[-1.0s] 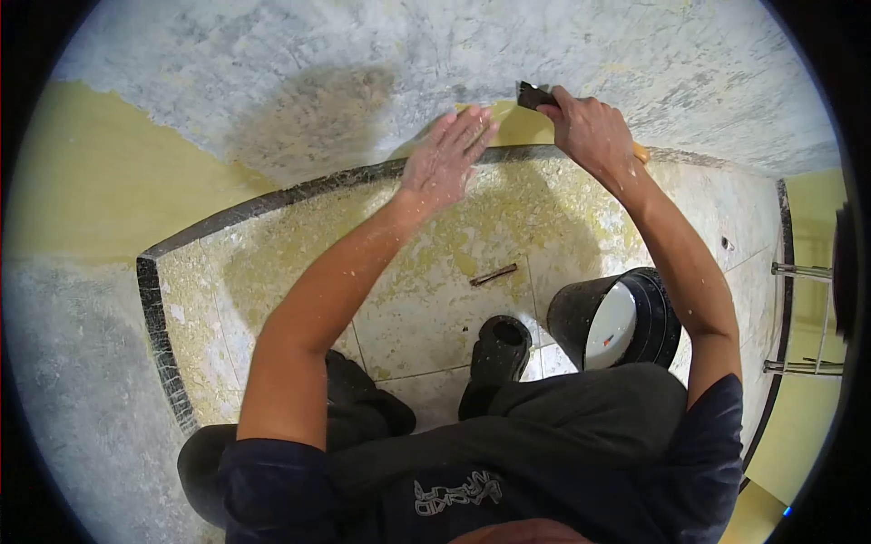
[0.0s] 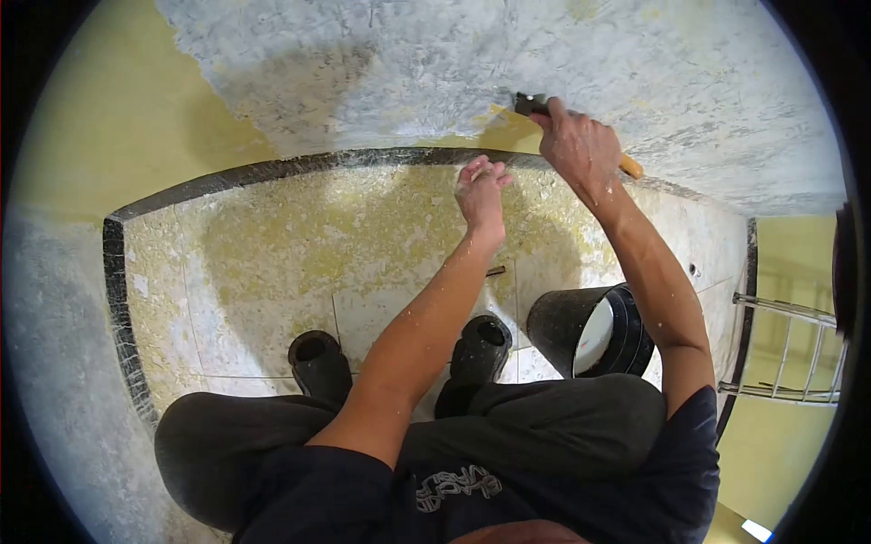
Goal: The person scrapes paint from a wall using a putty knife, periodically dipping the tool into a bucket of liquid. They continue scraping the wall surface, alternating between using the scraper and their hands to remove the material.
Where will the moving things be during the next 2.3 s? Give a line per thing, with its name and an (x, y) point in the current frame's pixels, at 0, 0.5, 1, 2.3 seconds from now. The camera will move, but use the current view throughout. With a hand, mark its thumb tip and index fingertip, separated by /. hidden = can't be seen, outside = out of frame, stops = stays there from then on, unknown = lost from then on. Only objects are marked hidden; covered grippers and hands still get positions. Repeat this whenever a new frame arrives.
putty knife with wooden handle: (543, 109) (520, 115) (535, 126) (542, 126)
left hand: (490, 165)/(480, 158) (494, 146)/(513, 141) (509, 124)/(535, 128) (519, 126)/(533, 127)
right hand: (537, 115)/(554, 116) (510, 128)/(530, 122) (523, 123)/(537, 131) (530, 125)/(545, 133)

